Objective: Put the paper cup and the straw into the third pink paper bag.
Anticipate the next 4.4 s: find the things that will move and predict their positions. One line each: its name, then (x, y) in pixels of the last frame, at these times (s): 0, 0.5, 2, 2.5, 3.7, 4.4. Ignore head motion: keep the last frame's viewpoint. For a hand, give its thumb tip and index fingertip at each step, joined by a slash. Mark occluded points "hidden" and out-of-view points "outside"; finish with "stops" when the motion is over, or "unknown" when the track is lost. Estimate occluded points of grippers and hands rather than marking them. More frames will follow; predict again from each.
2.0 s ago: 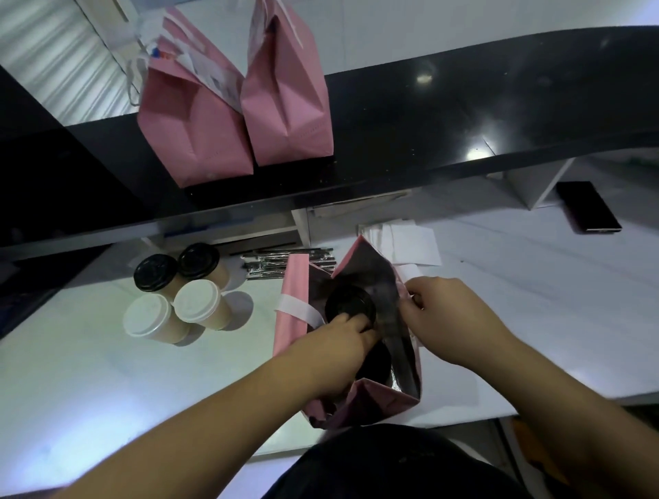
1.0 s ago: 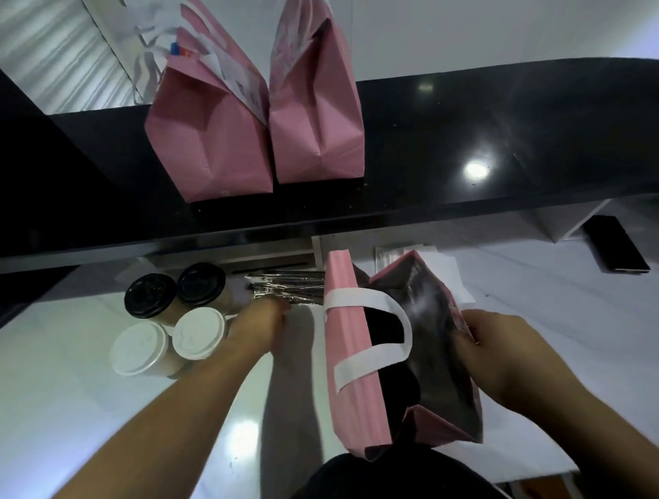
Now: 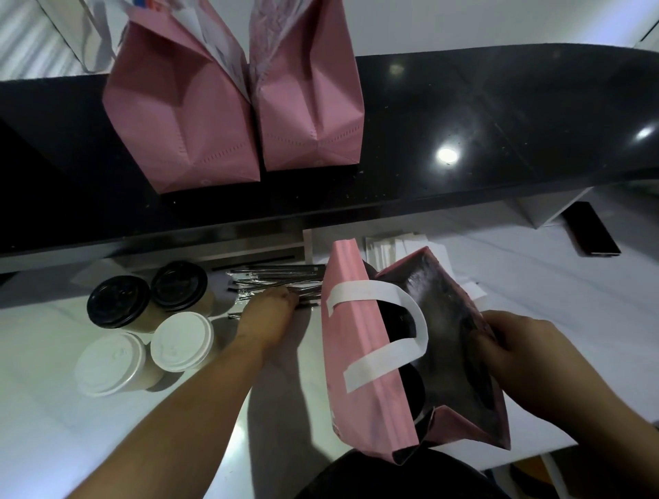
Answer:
pink paper bag with cat print: (410, 355) (411, 353) (422, 372) (426, 377) (428, 382) (424, 356)
paper cup with black lid: (411, 391) (411, 391) hidden hidden (375, 383) (369, 372)
wrapped black straws: (276, 308) (298, 311) (433, 288) hidden hidden hidden
left hand: (283, 310)/(289, 302) (284, 309)/(288, 305) (437, 310)/(439, 315) (427, 354)/(436, 318) (317, 334)/(339, 337) (329, 301)/(354, 298)
right hand: (470, 327)/(473, 353) (469, 327)/(473, 353) (475, 325)/(491, 351) (461, 324)/(464, 303) (492, 339)/(481, 347) (449, 286)/(439, 279)

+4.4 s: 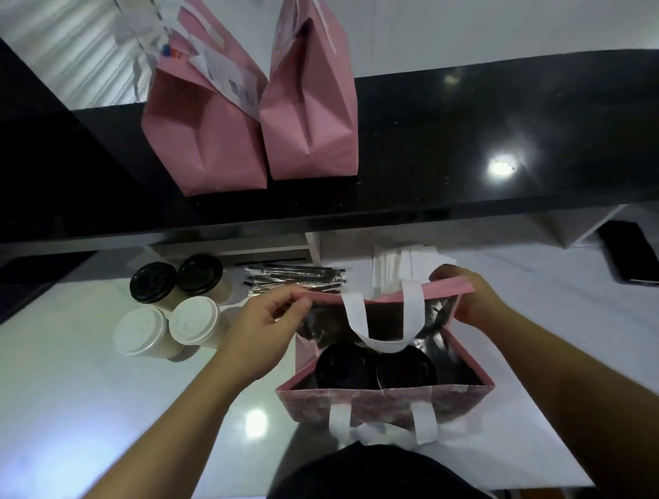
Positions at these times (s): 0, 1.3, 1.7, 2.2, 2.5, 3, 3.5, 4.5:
pink paper bag with cat print: (383, 355) (384, 350) (385, 349) (385, 354) (382, 361) (382, 365) (371, 367) (382, 382)
white paper napkin: (427, 264) (419, 263) (419, 264) (460, 246) (458, 267) (389, 354) (349, 360) (367, 364)
left hand: (303, 295)/(323, 294) (300, 300)/(319, 299) (301, 296)/(321, 295) (298, 289)/(313, 288) (297, 281)/(316, 289) (300, 277)/(315, 278) (302, 281)/(315, 285) (318, 409)/(322, 359)
right hand: (443, 298)/(435, 290) (412, 283)/(415, 278) (417, 269)/(420, 281) (483, 240)/(478, 236) (498, 244)/(486, 238) (394, 312)/(371, 292) (364, 372)/(363, 372) (455, 397)/(439, 348)

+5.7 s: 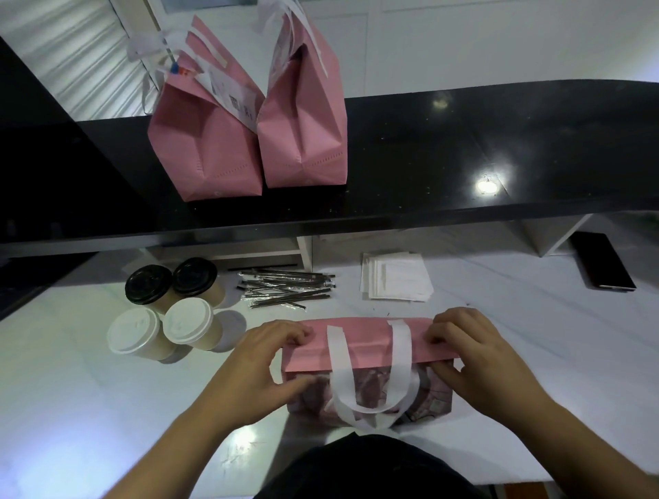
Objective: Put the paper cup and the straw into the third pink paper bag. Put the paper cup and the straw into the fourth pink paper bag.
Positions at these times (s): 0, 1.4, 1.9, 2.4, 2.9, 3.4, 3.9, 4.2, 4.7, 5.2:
pink paper bag with cat print: (369, 370) (373, 375) (367, 376) (371, 375) (389, 382) (501, 159) (417, 81) (400, 91) (413, 91) (414, 107)
left hand: (316, 374)/(309, 343) (364, 337)/(370, 326) (320, 349)/(325, 339) (305, 344)/(315, 338) (313, 306)/(319, 290) (419, 223)/(425, 190) (400, 142)/(379, 120) (386, 140)/(366, 120) (381, 169)/(359, 151) (442, 251)/(424, 214)
right hand: (431, 357)/(431, 339) (382, 345)/(385, 339) (431, 354)/(431, 349) (430, 356)/(424, 336) (437, 343)/(435, 351) (595, 51)/(609, 102) (456, 18)/(456, 27) (421, 49)/(419, 52) (426, 57)/(441, 58) (485, 262)/(500, 235)

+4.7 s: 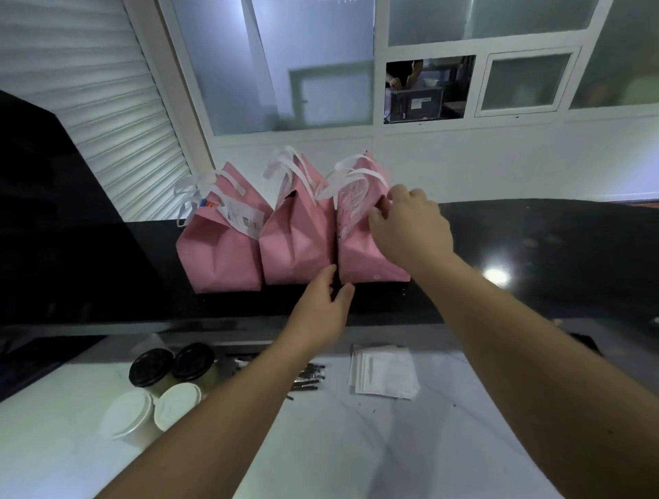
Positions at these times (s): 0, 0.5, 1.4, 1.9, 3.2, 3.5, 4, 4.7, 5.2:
left hand: (350, 281)/(336, 264) (397, 354)/(386, 319) unknown
right hand: (376, 207)/(391, 205) (432, 367)/(448, 343) unknown

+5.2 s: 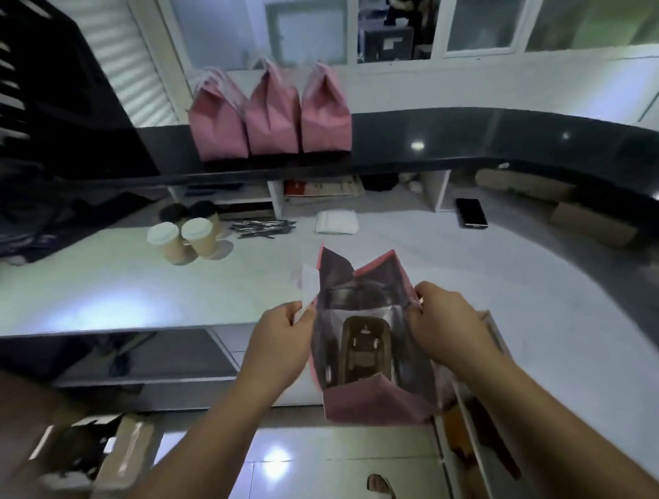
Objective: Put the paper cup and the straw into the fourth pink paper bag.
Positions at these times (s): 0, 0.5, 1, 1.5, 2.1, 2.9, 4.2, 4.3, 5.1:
pink paper bag with white handles: (371, 340) (295, 242) (229, 200) (226, 198) (227, 201) (236, 211) (229, 201) stops
paper cup with white lid: (200, 236) (200, 236) (200, 236) (200, 236) (200, 232) (246, 189) (270, 242) (269, 241) (253, 226)
left hand: (312, 300)/(305, 328) (246, 232)/(249, 257) (213, 200)/(220, 211) (201, 212)/(217, 209) (204, 240)/(197, 223) (236, 203)/(246, 170) (263, 246)/(272, 229) (263, 245)/(270, 229) (178, 241)/(170, 226)
right hand: (413, 299)/(411, 302) (329, 230)/(328, 234) (278, 206)/(282, 211) (269, 205)/(276, 208) (268, 206)/(272, 207) (281, 214)/(277, 213) (279, 212)/(276, 213) (279, 211)/(276, 212) (272, 208)/(272, 211)

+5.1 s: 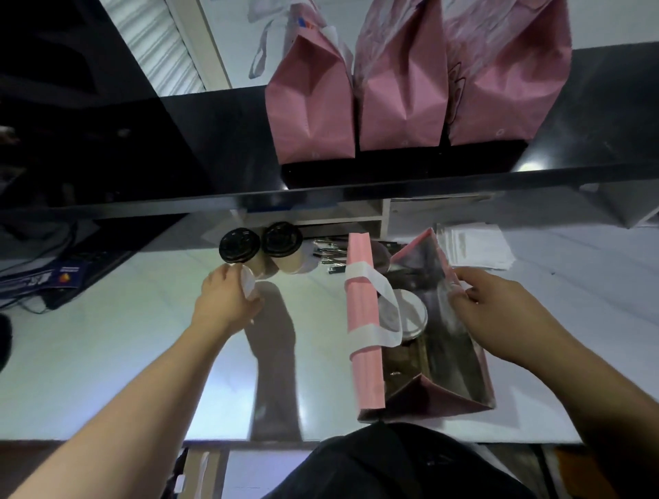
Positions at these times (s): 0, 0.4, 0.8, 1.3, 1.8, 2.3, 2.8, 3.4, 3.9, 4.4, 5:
pink paper bag with white handles: (414, 329) (412, 332) (423, 345) (416, 332) (407, 330) (402, 327) (431, 318) (452, 314) (451, 317) (452, 314) (447, 313)
paper cup with white lid: (240, 288) (240, 289) (390, 255) (426, 360) (422, 378) (419, 383) (448, 356) stops
wrapped black straws: hidden hidden hidden hidden hidden hidden hidden (357, 262) (359, 267) (358, 239) (473, 291)
left hand: (260, 301)/(242, 273) (252, 301)/(226, 269) (385, 299)/(387, 205) (415, 362)/(445, 325) (409, 360)/(440, 343) (404, 360)/(441, 357) (382, 222)/(384, 227) (335, 270)/(346, 271) (330, 274)/(336, 270) (334, 273)/(335, 280) (454, 309)/(454, 298)
right hand: (451, 284)/(441, 282) (452, 287)/(441, 279) (454, 291)/(440, 277) (471, 298)/(449, 300) (471, 301)/(450, 297) (461, 298)/(444, 282) (496, 276)/(478, 280) (502, 281)/(491, 274) (508, 280)/(490, 273) (498, 281)/(487, 269) (496, 277)/(485, 256)

